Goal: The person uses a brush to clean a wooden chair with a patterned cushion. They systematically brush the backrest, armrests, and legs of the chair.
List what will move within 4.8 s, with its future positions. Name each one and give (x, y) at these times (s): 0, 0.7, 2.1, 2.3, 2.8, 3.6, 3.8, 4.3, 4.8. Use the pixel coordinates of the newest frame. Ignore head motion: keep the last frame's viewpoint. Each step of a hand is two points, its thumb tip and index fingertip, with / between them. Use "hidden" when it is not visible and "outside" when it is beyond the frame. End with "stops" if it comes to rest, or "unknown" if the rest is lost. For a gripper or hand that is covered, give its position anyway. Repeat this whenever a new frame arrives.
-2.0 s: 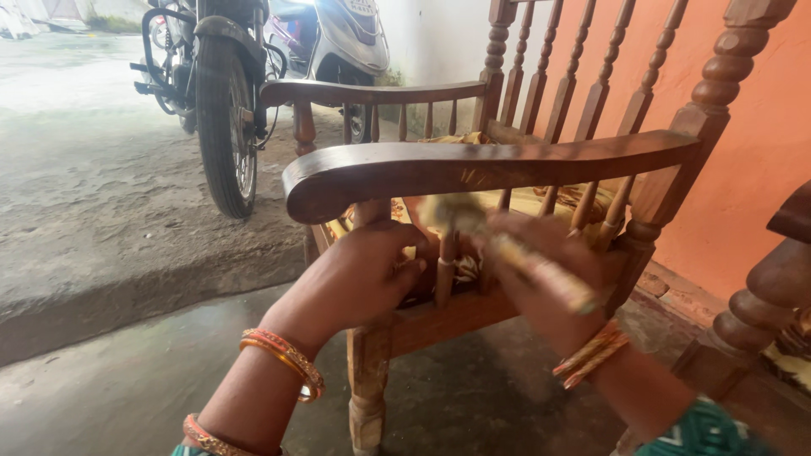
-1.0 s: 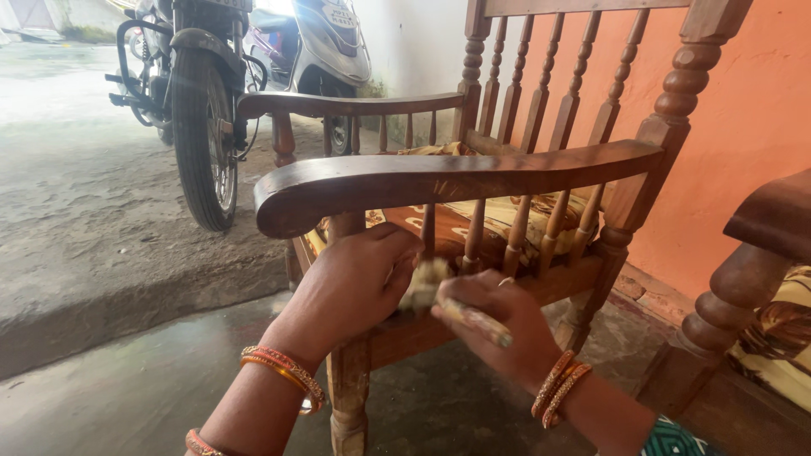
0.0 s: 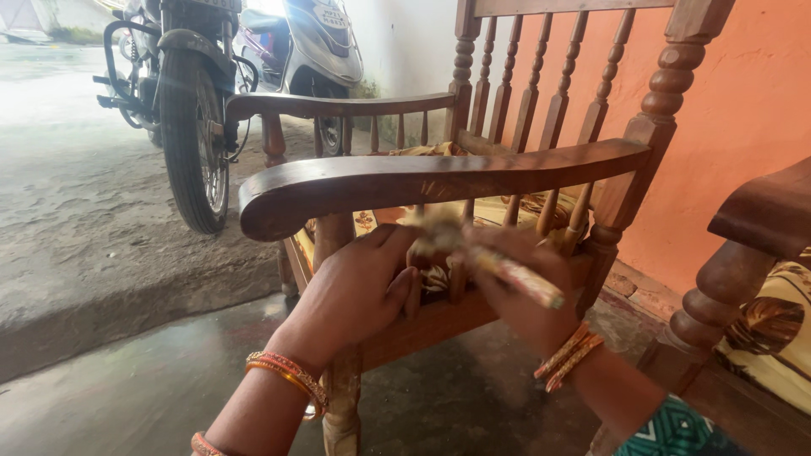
wooden-handled paintbrush: (484, 260) (461, 281) (457, 267) (445, 304) (458, 300) (486, 283) (511, 230) (489, 282) (508, 271)
left hand: (408, 272)/(417, 233) (408, 276)/(412, 253) (399, 284)/(408, 259) (411, 282)/(412, 260) (426, 297)/(423, 279) (451, 301)/(451, 240) (459, 307)/(454, 240) (460, 299)/(457, 228) (465, 302)/(451, 231)
right hand: (462, 257)/(468, 237) (443, 294)/(447, 278) (440, 275)/(448, 270) (431, 309)/(447, 313) (442, 303)/(457, 304) (478, 288)/(475, 266) (500, 238)/(502, 210) (481, 291)/(478, 283) (488, 281)/(489, 257)

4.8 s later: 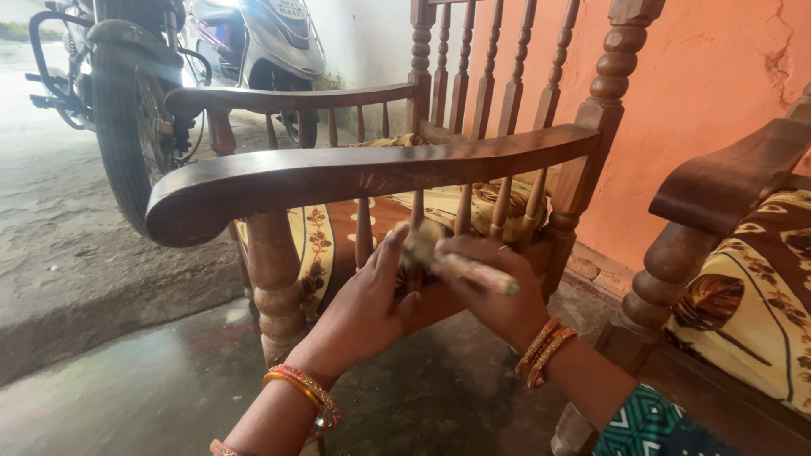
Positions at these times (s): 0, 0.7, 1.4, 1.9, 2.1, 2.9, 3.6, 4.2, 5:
wooden-handled paintbrush: (456, 263) (472, 262) (457, 277) (484, 255) (474, 285) (515, 211) (523, 211) (523, 209) (502, 230)
left hand: (413, 298)/(396, 225) (414, 310)/(399, 241) (423, 315)/(412, 250) (438, 308)/(420, 242) (431, 312)/(416, 246) (508, 274)/(487, 201) (491, 206)/(485, 209) (526, 212)/(501, 191) (479, 225)/(451, 203)
right hand: (437, 275)/(436, 250) (458, 267)/(464, 267) (442, 280)/(453, 278) (478, 262)/(476, 235) (473, 294)/(468, 277) (505, 220)/(506, 203) (508, 227)/(498, 207) (538, 222)/(519, 216) (530, 250)/(521, 240)

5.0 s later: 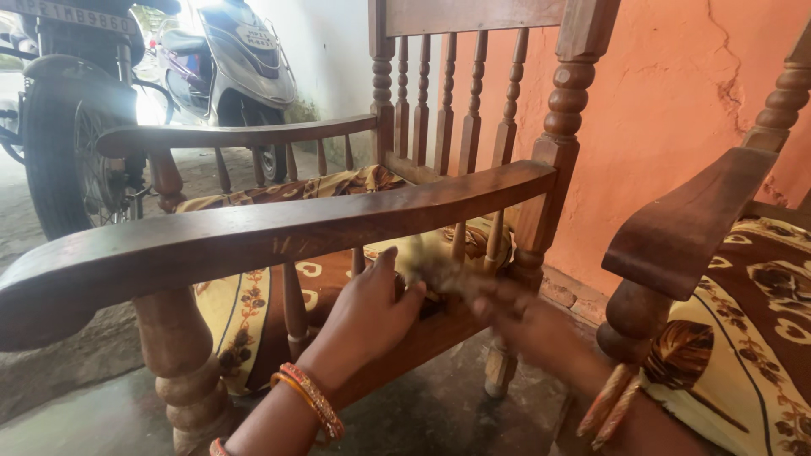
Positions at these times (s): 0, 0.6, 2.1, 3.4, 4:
wooden-handled paintbrush: (454, 280) (492, 279) (506, 310) (505, 299) (459, 334)
left hand: (419, 284)/(392, 256) (454, 290)/(427, 257) (493, 301)/(459, 268) (455, 330)/(430, 295) (427, 315)/(400, 290)
right hand: (481, 305)/(476, 289) (509, 301)/(510, 283) (518, 325)/(521, 313) (522, 322)/(512, 297) (492, 355)/(471, 326)

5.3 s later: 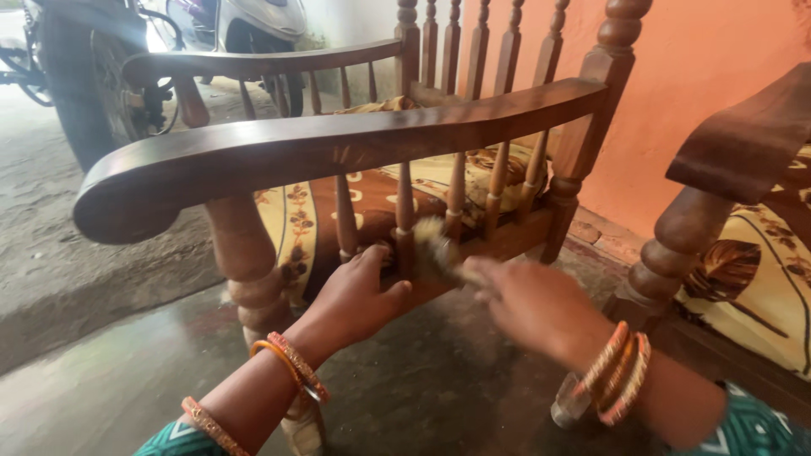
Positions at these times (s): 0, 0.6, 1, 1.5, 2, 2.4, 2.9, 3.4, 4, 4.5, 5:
wooden-handled paintbrush: (454, 263) (404, 297) (311, 340) (250, 373) (169, 446) (148, 411) outside (258, 443) (272, 430) outside outside
left hand: (406, 286)/(382, 248) (347, 320)/(331, 304) (259, 344)/(283, 290) outside/(145, 392) outside/(144, 393) (231, 421)/(228, 380) outside/(284, 431) outside/(210, 429) outside/(223, 421) outside/(227, 431) outside/(235, 433)
right hand: (481, 297)/(472, 270) (427, 317)/(418, 275) (325, 363)/(321, 316) (300, 403)/(282, 342) outside/(191, 434) (241, 450)/(198, 420) outside outside outside outside outside

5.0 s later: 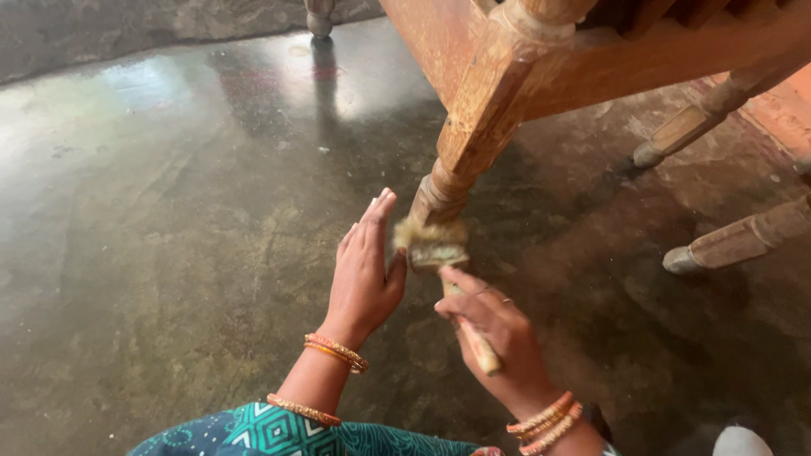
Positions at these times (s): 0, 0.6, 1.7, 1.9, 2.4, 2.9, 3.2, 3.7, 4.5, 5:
wooden-handled paintbrush: (449, 281) (452, 269) (506, 243) (507, 235) (521, 238) (506, 231) (623, 201) (620, 177) outside (787, 93)
left hand: (398, 254)/(389, 194) (393, 256)/(390, 202) (389, 244)/(367, 175) (391, 244)/(370, 175) (396, 252)/(376, 182) (464, 280)/(422, 196) (513, 275)/(493, 163) (514, 310)/(482, 174) (702, 227)/(729, 75) (604, 130)/(629, 35)
right hand: (451, 310)/(445, 298) (447, 312)/(439, 304) (492, 276)/(495, 275) (489, 264)/(494, 262) (505, 272)/(505, 269) (493, 267)/(496, 275) (588, 231)/(600, 237) (607, 197)/(608, 206) outside outside

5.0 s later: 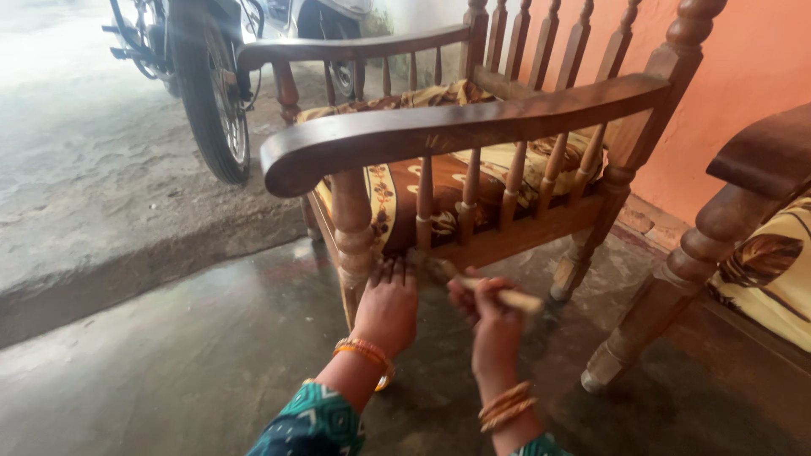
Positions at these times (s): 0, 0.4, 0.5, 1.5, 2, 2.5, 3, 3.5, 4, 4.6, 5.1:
wooden-handled paintbrush: (471, 282) (505, 278) (491, 292) (447, 309) (520, 272) (432, 306) (489, 275) (549, 256) (491, 277) (584, 240) (605, 234)
left hand: (406, 305)/(406, 261) (411, 309)/(408, 257) (413, 308)/(407, 257) (417, 299)/(416, 284) (384, 284)/(388, 252) (392, 293)/(383, 288) (393, 287)/(387, 289) (392, 286)/(386, 288) (443, 283)/(452, 260) (438, 280)/(474, 254) (443, 299)/(477, 253)
right hand: (485, 283)/(489, 281) (508, 281)/(515, 282) (489, 290)/(496, 289) (460, 329)/(472, 317) (525, 301)/(529, 289) (448, 334)/(453, 321) (492, 305)/(503, 293) (555, 280)/(564, 270) (505, 306)/(509, 289) (587, 257)/(599, 254) (610, 251)/(616, 249)

